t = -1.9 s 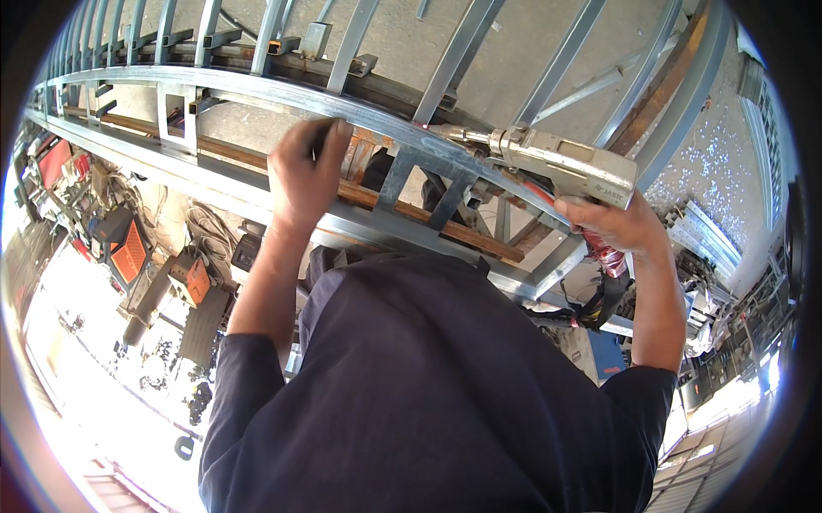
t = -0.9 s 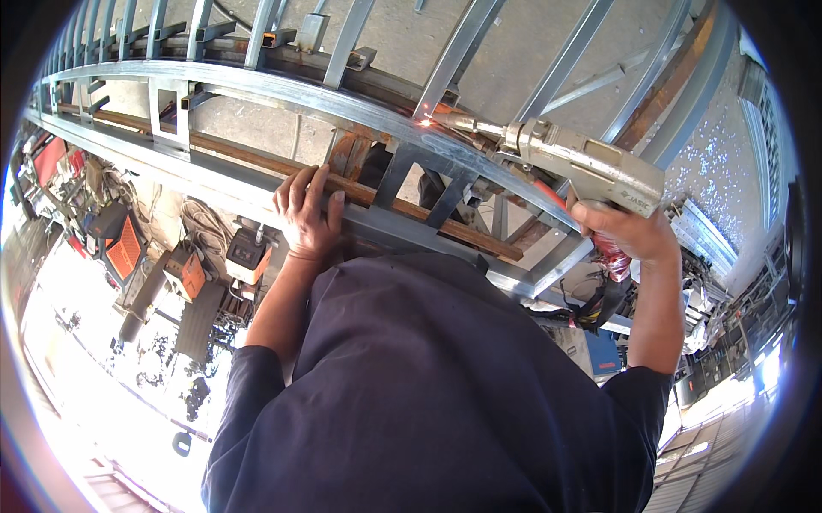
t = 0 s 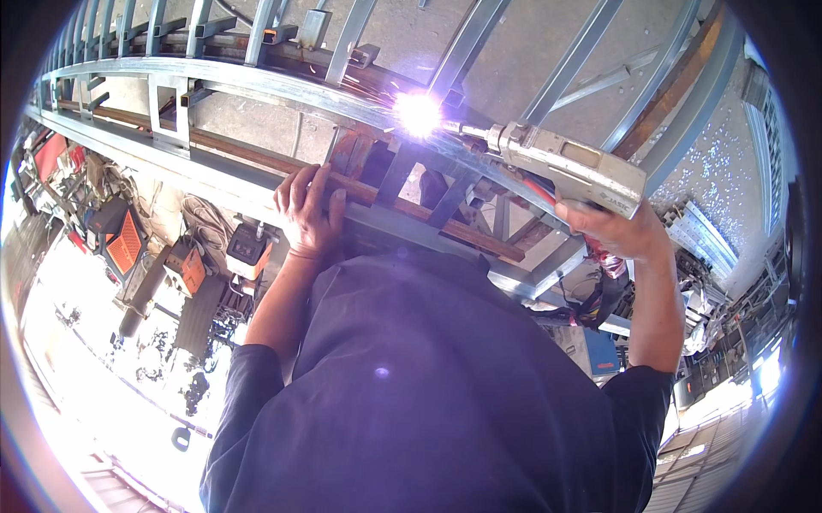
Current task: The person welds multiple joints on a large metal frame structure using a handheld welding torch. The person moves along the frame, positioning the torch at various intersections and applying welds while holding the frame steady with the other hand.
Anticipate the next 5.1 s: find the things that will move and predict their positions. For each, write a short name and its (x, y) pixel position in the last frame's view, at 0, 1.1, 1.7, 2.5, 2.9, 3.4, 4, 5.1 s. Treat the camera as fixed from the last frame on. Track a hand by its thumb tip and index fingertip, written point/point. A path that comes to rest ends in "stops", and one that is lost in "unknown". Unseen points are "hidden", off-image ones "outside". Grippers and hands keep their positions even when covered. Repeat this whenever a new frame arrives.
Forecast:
silver handheld welding torch: (573, 164) (576, 168) (575, 168) (578, 171) (576, 172) (576, 173) (580, 177) (584, 180)
right hand: (560, 211)/(559, 177) (561, 218)/(561, 177) (560, 218)/(561, 176) (561, 219)/(562, 175) (561, 219)/(563, 175) (560, 222)/(562, 173) (564, 223)/(566, 173) (566, 227)/(569, 177)

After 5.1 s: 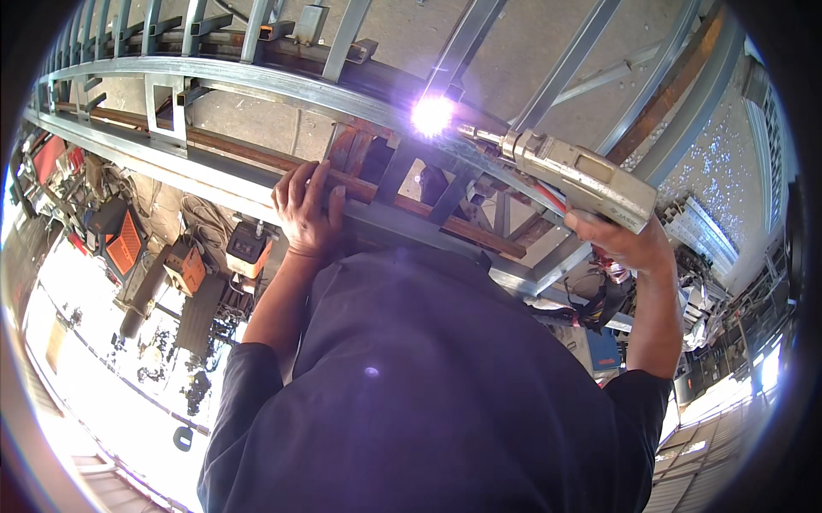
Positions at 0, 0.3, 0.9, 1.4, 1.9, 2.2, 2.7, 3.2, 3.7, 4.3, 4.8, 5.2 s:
silver handheld welding torch: (586, 176) (585, 178) (581, 182) (580, 189) (583, 185) (590, 180) (578, 173) (577, 176) (581, 181) (581, 181) (658, 214) (675, 228)
right hand: (569, 223)/(571, 173) (570, 223)/(572, 175) (569, 232)/(570, 179) (564, 233)/(561, 169) (566, 231)/(570, 177) (570, 227)/(573, 187) (559, 220)/(561, 176) (559, 224)/(560, 173) (565, 228)/(565, 171) (563, 229)/(562, 174) (644, 265)/(638, 210) (655, 274)/(650, 225)

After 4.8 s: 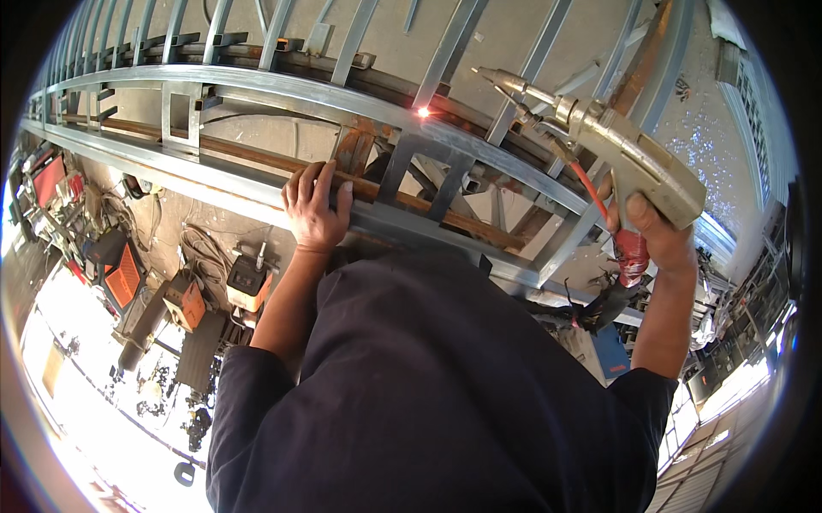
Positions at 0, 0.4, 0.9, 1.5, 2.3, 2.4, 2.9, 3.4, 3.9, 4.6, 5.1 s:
silver handheld welding torch: (632, 156) (651, 166) (558, 155) (553, 159) (551, 159) (551, 158) (554, 162) (555, 163) (554, 162) (559, 163) (588, 171)
right hand: (630, 200)/(615, 161) (644, 209)/(629, 174) (547, 191)/(543, 139) (541, 193)/(532, 134) (539, 193)/(529, 136) (538, 193)/(529, 135) (541, 196)/(532, 136) (544, 200)/(534, 142) (543, 201)/(534, 143) (546, 201)/(539, 142) (575, 207)/(575, 180)

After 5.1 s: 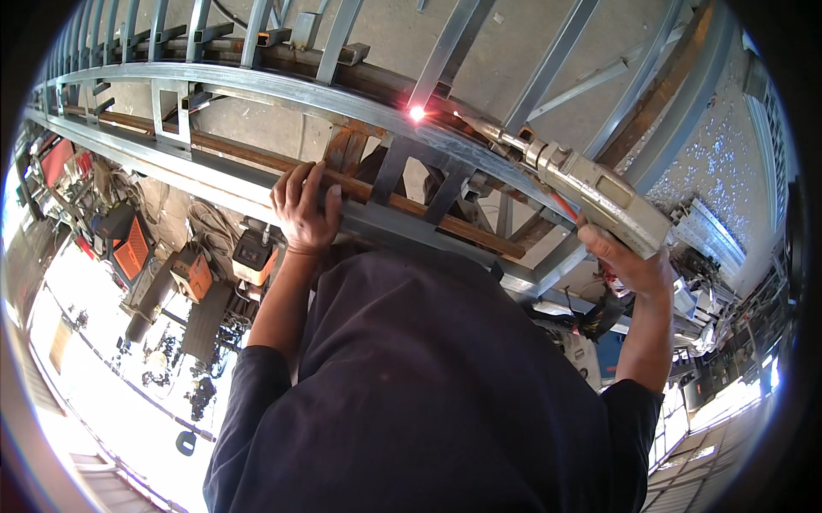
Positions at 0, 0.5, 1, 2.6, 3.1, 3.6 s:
silver handheld welding torch: (601, 196) (572, 234) (605, 245) hidden (727, 440) (671, 223)
left hand: (335, 187)/(321, 162) (338, 184)/(324, 160) (339, 173)/(325, 153) (333, 154)/(319, 132) (353, 173)/(324, 147) (361, 206)/(335, 181)
right hand: (580, 236)/(585, 203) (556, 272)/(562, 203) (582, 275)/(604, 218) unknown

